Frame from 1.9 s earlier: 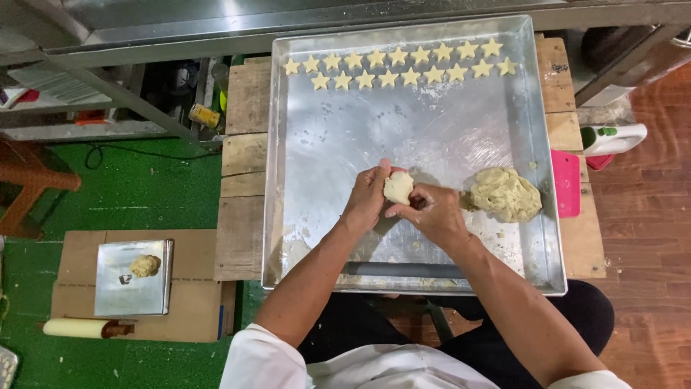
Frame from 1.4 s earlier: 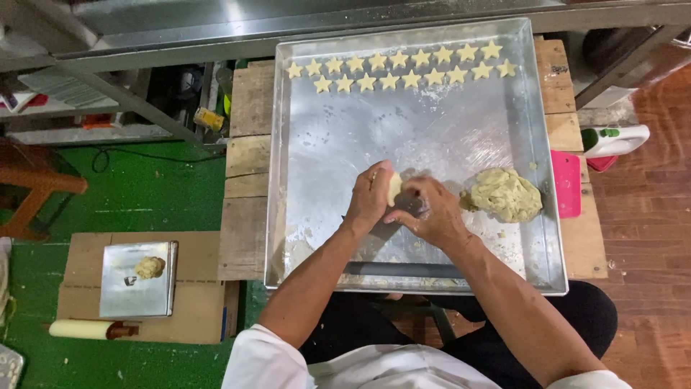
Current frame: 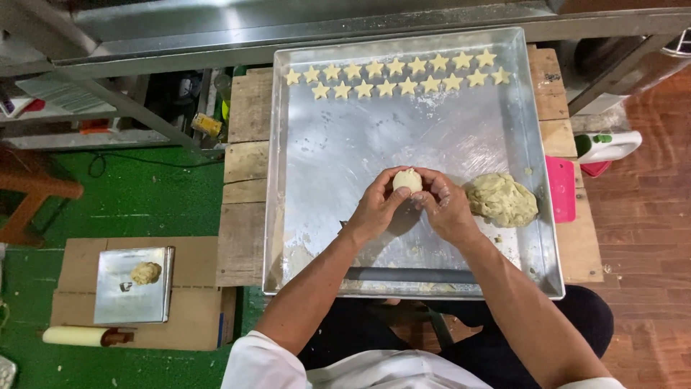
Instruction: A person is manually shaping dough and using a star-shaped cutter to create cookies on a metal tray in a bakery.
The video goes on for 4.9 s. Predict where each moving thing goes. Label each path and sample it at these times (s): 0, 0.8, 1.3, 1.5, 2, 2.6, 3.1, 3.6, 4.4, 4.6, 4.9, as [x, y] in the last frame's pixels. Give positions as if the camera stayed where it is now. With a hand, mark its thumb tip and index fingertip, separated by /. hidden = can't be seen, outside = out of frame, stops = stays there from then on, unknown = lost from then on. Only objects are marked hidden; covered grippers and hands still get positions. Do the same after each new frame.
small piece of pale dough: [407, 182] [414, 178] [406, 186] [407, 187] [408, 180] [415, 183] [405, 184] [408, 196] [410, 178] [400, 179] [404, 185]
left hand: [409, 188]/[410, 169] [406, 184]/[410, 170] [396, 176]/[397, 170] [398, 175]/[405, 175] [398, 176]/[400, 157] [411, 190]/[417, 179] [399, 179]/[404, 169] [399, 186]/[404, 189] [396, 178]/[406, 164] [400, 179]/[405, 170] [402, 186]/[404, 170]
right hand: [412, 192]/[415, 170] [413, 190]/[423, 176] [404, 200]/[420, 174] [403, 204]/[414, 171] [421, 185]/[424, 167] [416, 189]/[425, 171] [411, 187]/[415, 174] [412, 202]/[418, 184] [415, 187]/[423, 174] [414, 187]/[416, 173] [418, 188]/[424, 156]

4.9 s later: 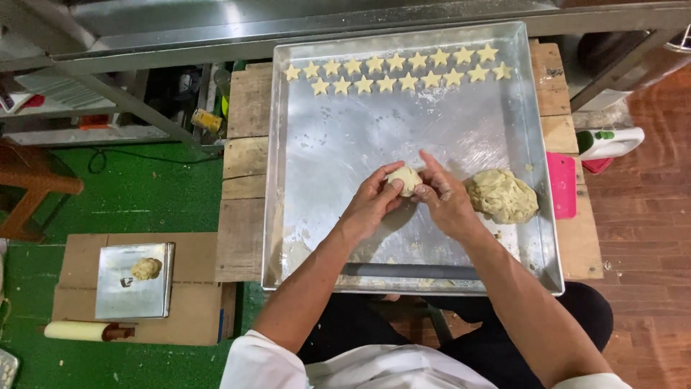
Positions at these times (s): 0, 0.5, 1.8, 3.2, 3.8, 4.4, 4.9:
small piece of pale dough: [404, 180] [400, 191] [402, 208] stops
thin dark gray rolling pin: [410, 271] [410, 271] [400, 209] [397, 177] [398, 189] [397, 207] [395, 199]
left hand: [401, 181]/[404, 165] [396, 193]/[396, 185] [381, 212]/[365, 210] [370, 173]/[379, 154] [384, 195]/[383, 172] [386, 217]/[382, 188] [377, 194]/[377, 174]
right hand: [418, 183]/[424, 151] [411, 204]/[406, 185] [427, 191]/[430, 190] [425, 163]/[418, 132] [421, 178]/[418, 144] [422, 197]/[421, 164] [419, 178]/[416, 145]

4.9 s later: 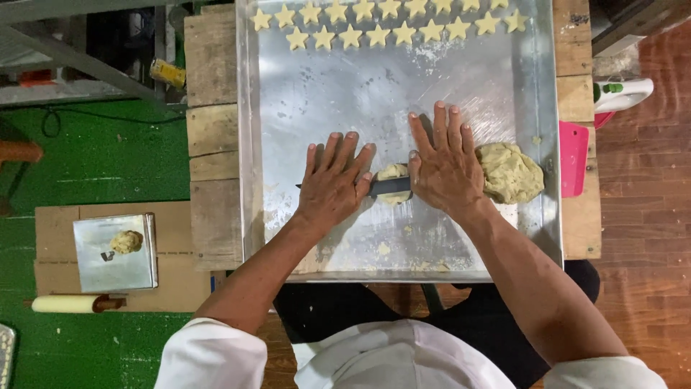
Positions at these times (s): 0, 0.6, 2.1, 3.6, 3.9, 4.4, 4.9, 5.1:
thin dark gray rolling pin: [391, 186] [390, 167] [395, 183] [396, 174] [398, 186] [393, 202] [390, 191] [388, 178]
left hand: [370, 175]/[369, 148] [359, 150]/[368, 119] [404, 201]/[402, 156] [397, 221]/[399, 145] [401, 242]/[402, 156] [406, 237]/[400, 170] [370, 171]/[363, 135] [365, 152]/[361, 116]
right hand: [416, 155]/[414, 116] [416, 130]/[417, 82] [415, 152]/[415, 109] [407, 125]/[413, 94] [412, 147]/[421, 109] [418, 178]/[426, 139] [417, 162]/[424, 123] [413, 144]/[418, 103]

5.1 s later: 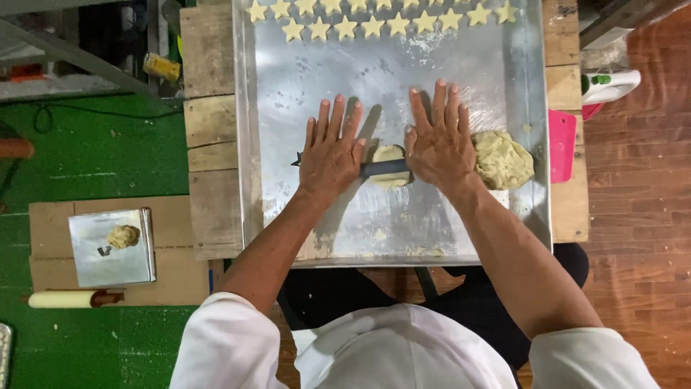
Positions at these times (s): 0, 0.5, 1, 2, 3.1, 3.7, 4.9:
thin dark gray rolling pin: [385, 166] [382, 154] [394, 176] [394, 192] [384, 172] [382, 169] [389, 195]
large lump of yellowish dough: [502, 160] [502, 160] [502, 160] [502, 160] [502, 160] [502, 160] [505, 215]
left hand: [363, 141]/[358, 105] [357, 118]/[354, 87] [380, 162]/[373, 135] [364, 184]/[348, 192] [349, 150]/[357, 120] [358, 147]/[358, 129] [364, 195]/[360, 159]
right hand: [410, 132]/[415, 91] [409, 107]/[413, 64] [422, 189]/[421, 166] [428, 200]/[421, 182] [421, 155]/[417, 114] [407, 152]/[411, 114] [477, 231]/[472, 217]

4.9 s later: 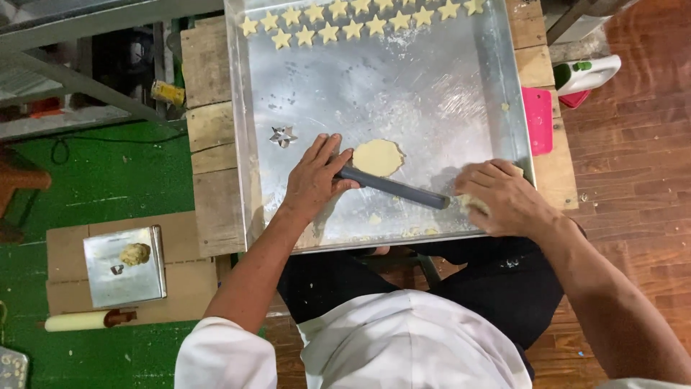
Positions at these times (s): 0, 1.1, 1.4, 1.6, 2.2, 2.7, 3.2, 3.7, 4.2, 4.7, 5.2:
thin dark gray rolling pin: [381, 185] [373, 167] [373, 165] [372, 163] [371, 153] [369, 143] [367, 139] [372, 154] [377, 164] [379, 170] [379, 172]
left hand: [357, 186]/[350, 152] [344, 159]/[341, 145] [343, 159]/[342, 133] [343, 153]/[343, 126] [338, 137]/[344, 105] [332, 118]/[336, 85] [329, 110]/[329, 78] [344, 141]/[342, 108] [351, 156]/[347, 133] [356, 170]/[347, 143] [354, 170]/[345, 143]
right hand: [467, 208]/[460, 195] [405, 152]/[406, 117] [402, 146]/[401, 109] [403, 138]/[397, 100] [401, 125]/[396, 84] [401, 110]/[396, 62] [399, 97]/[396, 49] [399, 121]/[395, 82] [401, 138]/[399, 108] [403, 152]/[403, 122] [403, 152]/[401, 123]

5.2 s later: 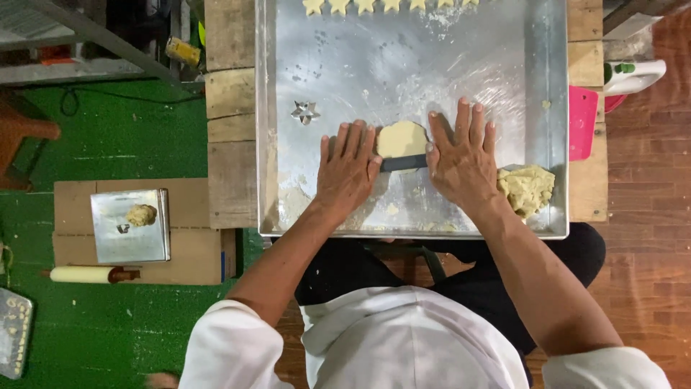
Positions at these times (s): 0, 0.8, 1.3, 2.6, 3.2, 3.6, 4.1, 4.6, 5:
thin dark gray rolling pin: [404, 163] [396, 126] [396, 133] [405, 169] [394, 131] [391, 120] [394, 135] [399, 147] [406, 160]
left hand: [379, 159]/[371, 129] [363, 83]/[364, 50] [364, 96]/[364, 67] [386, 173]/[373, 143] [369, 90]/[371, 57] [361, 65]/[360, 38] [368, 98]/[362, 69] [379, 124]/[372, 91] [381, 147]/[376, 116]
right hand: [432, 146]/[434, 114] [429, 78]/[432, 35] [427, 85]/[432, 52] [430, 160]/[440, 130] [424, 84]/[429, 46] [422, 49]/[429, 23] [414, 84]/[427, 52] [421, 113]/[431, 78] [425, 140]/[439, 111]

